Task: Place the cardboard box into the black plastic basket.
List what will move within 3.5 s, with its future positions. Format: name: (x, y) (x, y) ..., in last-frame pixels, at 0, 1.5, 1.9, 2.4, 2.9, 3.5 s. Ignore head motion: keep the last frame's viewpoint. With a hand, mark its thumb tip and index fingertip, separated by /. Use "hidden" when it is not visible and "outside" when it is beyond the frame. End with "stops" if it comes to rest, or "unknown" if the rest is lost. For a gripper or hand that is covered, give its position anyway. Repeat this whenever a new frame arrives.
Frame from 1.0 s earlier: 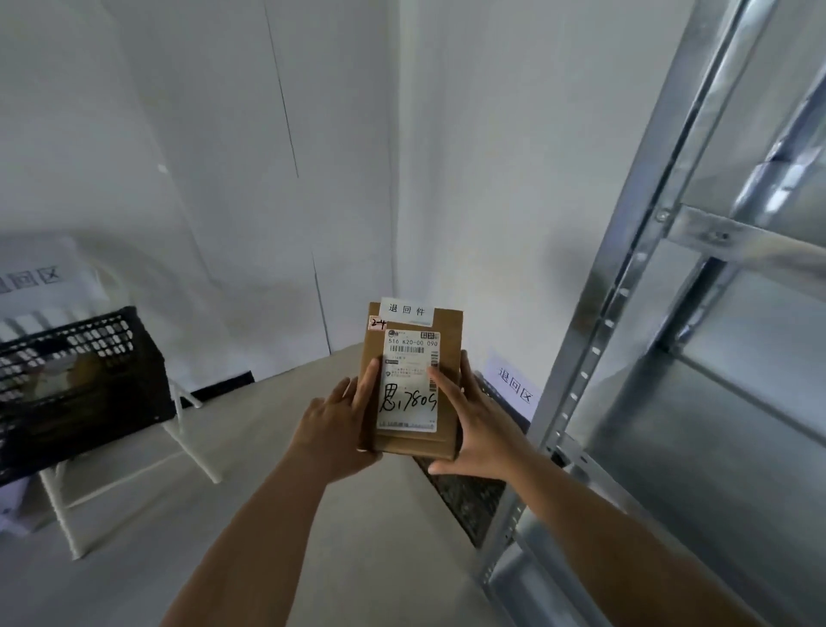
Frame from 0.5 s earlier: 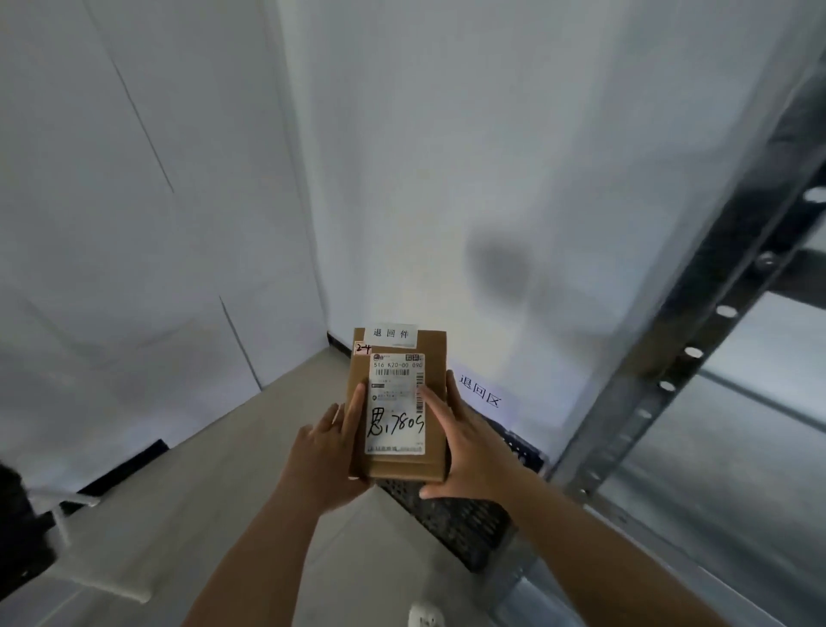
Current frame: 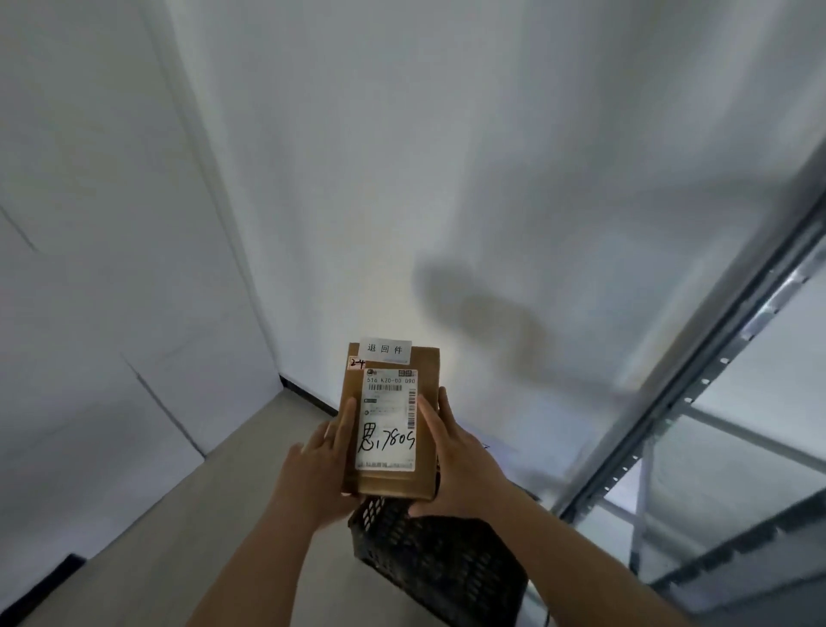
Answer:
brown cardboard box with white labels: (390, 420) (420, 498) (428, 512) (430, 524) (432, 529) (429, 532)
left hand: (369, 487)/(346, 396) (402, 529)/(409, 487) (406, 539)/(420, 498) (392, 555)/(421, 514) (406, 557)/(425, 519) (417, 546)/(422, 522)
right hand: (402, 513)/(420, 395) (418, 542)/(433, 490) (424, 555)/(439, 506) (426, 566)/(441, 520) (429, 564)/(442, 527) (428, 563)/(440, 531)

